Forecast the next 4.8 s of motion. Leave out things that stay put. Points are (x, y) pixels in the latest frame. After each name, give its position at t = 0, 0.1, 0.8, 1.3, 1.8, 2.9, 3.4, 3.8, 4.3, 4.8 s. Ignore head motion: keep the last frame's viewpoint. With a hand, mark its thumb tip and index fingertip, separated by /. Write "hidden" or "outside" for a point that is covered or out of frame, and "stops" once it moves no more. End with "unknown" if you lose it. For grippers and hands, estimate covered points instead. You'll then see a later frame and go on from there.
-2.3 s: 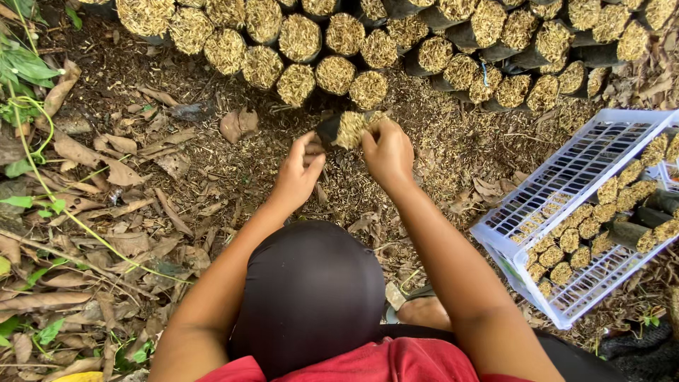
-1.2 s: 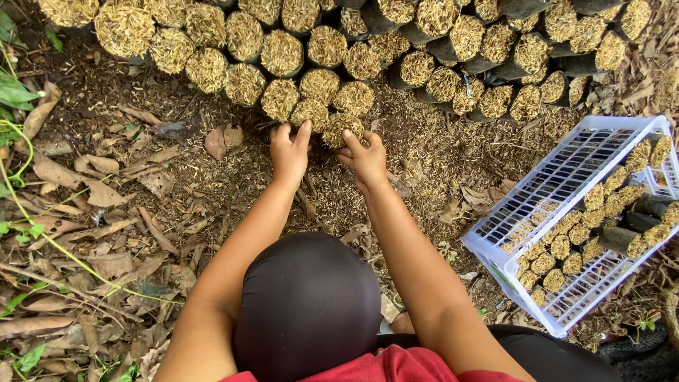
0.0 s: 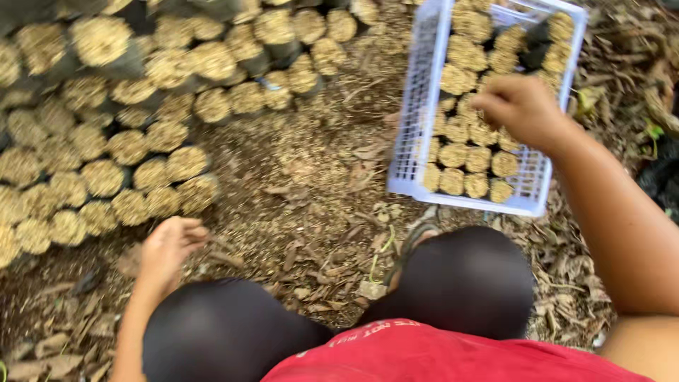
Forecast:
pair of husk-filled black seedling bags: hidden hidden (471, 104) (466, 116) (461, 121) (402, 77) (137, 146) (150, 163) (158, 149) (254, 128)
pair of husk-filled black seedling bags: hidden hidden (483, 24) (483, 24) (468, 31) (482, 27) (255, 139) (227, 142) (235, 142) (227, 126)
left hand: (179, 217)/(198, 219) (159, 207)/(173, 218) (461, 99)/(464, 80) (461, 119)/(462, 115) (448, 123)/(452, 120) (372, 80)/(380, 69) (147, 157)/(135, 155) (163, 175)/(150, 174) (176, 165)/(163, 160) (257, 131)/(255, 123)
right hand: (473, 102)/(477, 110) (532, 89)/(527, 100) (458, 84)/(458, 83) (466, 121)/(467, 119) (475, 39)/(484, 29) (504, 32)/(508, 38) (266, 132)/(259, 130) (229, 136)/(227, 136) (226, 138)/(226, 126) (292, 135)/(281, 140)

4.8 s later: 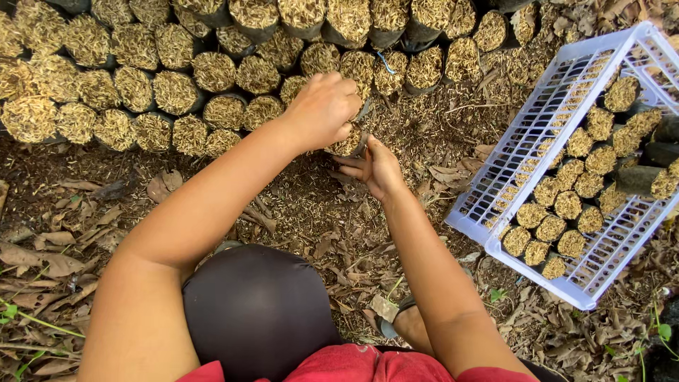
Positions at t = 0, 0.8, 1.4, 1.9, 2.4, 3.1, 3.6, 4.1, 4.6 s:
pair of husk-filled black seedling bags: (348, 122) (340, 127) (344, 152) stops
pair of husk-filled black seedling bags: (654, 171) (654, 171) (654, 171) (654, 171) (652, 165) outside (479, 189) (339, 188) (342, 191)
left hand: (345, 122)/(346, 112) (336, 116)/(337, 108) (338, 111)/(338, 105) (348, 117)/(342, 104) (384, 167)/(391, 146) (385, 161)/(387, 142) (339, 174)/(338, 168) (330, 206)/(329, 193) (327, 196)/(320, 194)
right hand: (372, 135)/(357, 134) (349, 127)/(358, 103) (465, 155)/(463, 133) (638, 204)/(644, 200) (649, 174)/(656, 172) outside (499, 209)/(484, 198) (355, 199)/(353, 196) (371, 181)/(377, 174)

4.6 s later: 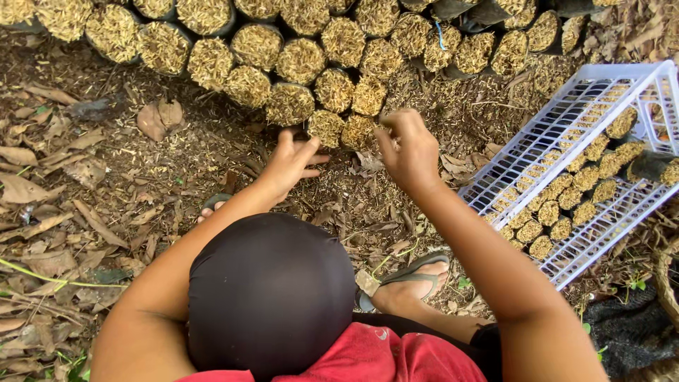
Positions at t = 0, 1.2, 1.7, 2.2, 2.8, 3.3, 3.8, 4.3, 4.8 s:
pair of husk-filled black seedling bags: (341, 131) (256, 102) stops
husk-filled black seedling bag: (667, 169) (667, 169) (667, 169) (635, 169) (609, 169) (610, 178) (414, 115) (334, 59) (342, 50)
left hand: (315, 135)/(302, 133) (325, 175)/(320, 178) (382, 192)/(375, 170) (460, 188)/(464, 160) (457, 210)/(451, 185) (494, 207)/(494, 189) (401, 135)/(383, 121) (340, 90)/(317, 81) (367, 94)/(364, 84)
right hand: (373, 127)/(380, 121) (372, 255)/(350, 249) (407, 151)/(427, 119) (476, 239)/(472, 227) (607, 178)/(578, 172) (603, 190)/(597, 189) (438, 113)/(432, 102) (364, 75)/(372, 61) (495, 105)/(488, 97)

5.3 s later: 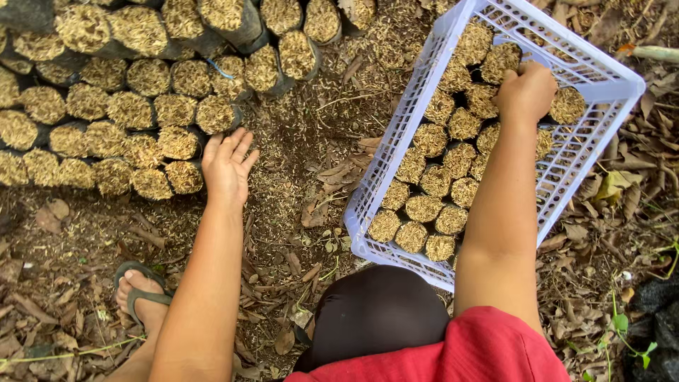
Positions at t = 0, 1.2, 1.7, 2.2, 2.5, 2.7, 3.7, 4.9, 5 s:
husk-filled black seedling bag: (530, 90) (213, 146) (206, 155) stops
husk-filled black seedling bag: (500, 63) hidden (497, 63) (489, 46) (424, 46) (255, 120) (236, 125) stops
husk-filled black seedling bag: hidden hidden hidden hidden hidden (477, 94) (516, 102) (540, 96) (549, 93)
left hand: (228, 139)/(227, 128) (218, 157)/(232, 156) (217, 160)/(223, 160) (220, 159)/(223, 159) (235, 168)/(241, 163) (241, 166)/(247, 157) (237, 148)/(241, 151) (240, 143)/(233, 144) (237, 142)/(227, 142)
right hand: (510, 73)/(511, 75) (225, 138)/(224, 124) (484, 49)/(492, 53) (513, 45)/(519, 52) (463, 52)/(450, 47) (276, 104)/(277, 104) (540, 108)/(544, 95) (581, 99)/(583, 99) (588, 98)/(590, 97)

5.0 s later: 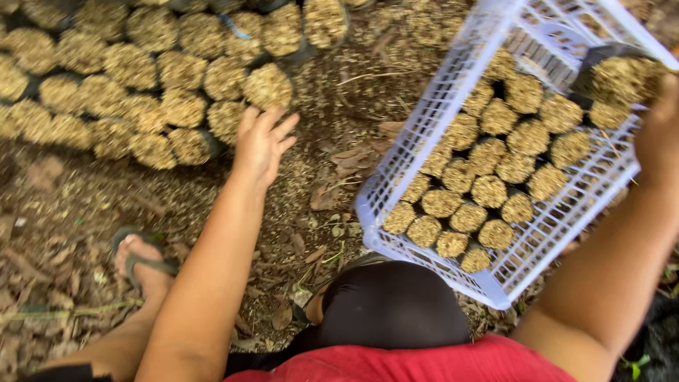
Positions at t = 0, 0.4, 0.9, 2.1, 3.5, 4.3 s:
husk-filled black seedling bag: (620, 80) (354, 146) (278, 135) (301, 128) stops
pair of husk-filled black seedling bags: hidden (588, 110) (588, 110) (588, 110) (571, 91) (616, 99)
left hand: (274, 109)/(258, 107) (260, 107)/(253, 105) (274, 159)/(275, 160) (307, 167)/(315, 176) (362, 174)/(364, 167) (360, 174)/(363, 167)
right hand: (664, 88)/(665, 87) (377, 126)/(381, 132) (286, 115)/(297, 113) (441, 113)/(451, 113) (602, 97)/(601, 92) (619, 101)/(635, 100)

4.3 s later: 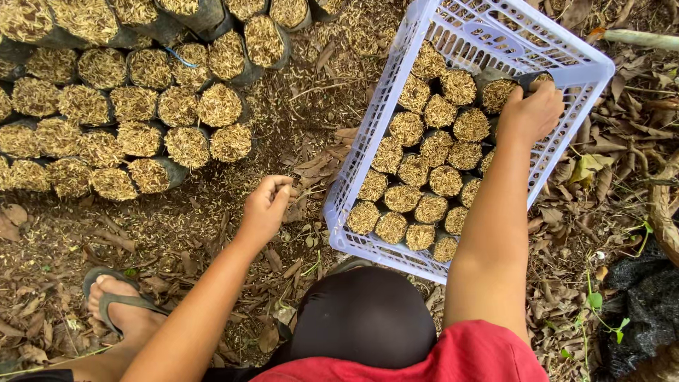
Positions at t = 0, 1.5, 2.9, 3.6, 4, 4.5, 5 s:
pair of husk-filled black seedling bags: (517, 91) (259, 128) (275, 136) stops
pair of husk-filled black seedling bags: (449, 99) (449, 99) (453, 114) (492, 113) (330, 121) (314, 122) (310, 123)
left hand: (287, 189)/(291, 182) (268, 154)/(270, 161) (278, 184)/(282, 182) (298, 188)/(298, 180) (305, 189)/(304, 179) (325, 179)/(322, 164) (334, 172)/(328, 152)
right hand: (518, 92)/(531, 90) (268, 133)/(281, 120) (460, 113)/(462, 120) (506, 131)/(510, 129) (352, 118)/(345, 116) (319, 123)/(317, 116) (317, 113)/(324, 106)

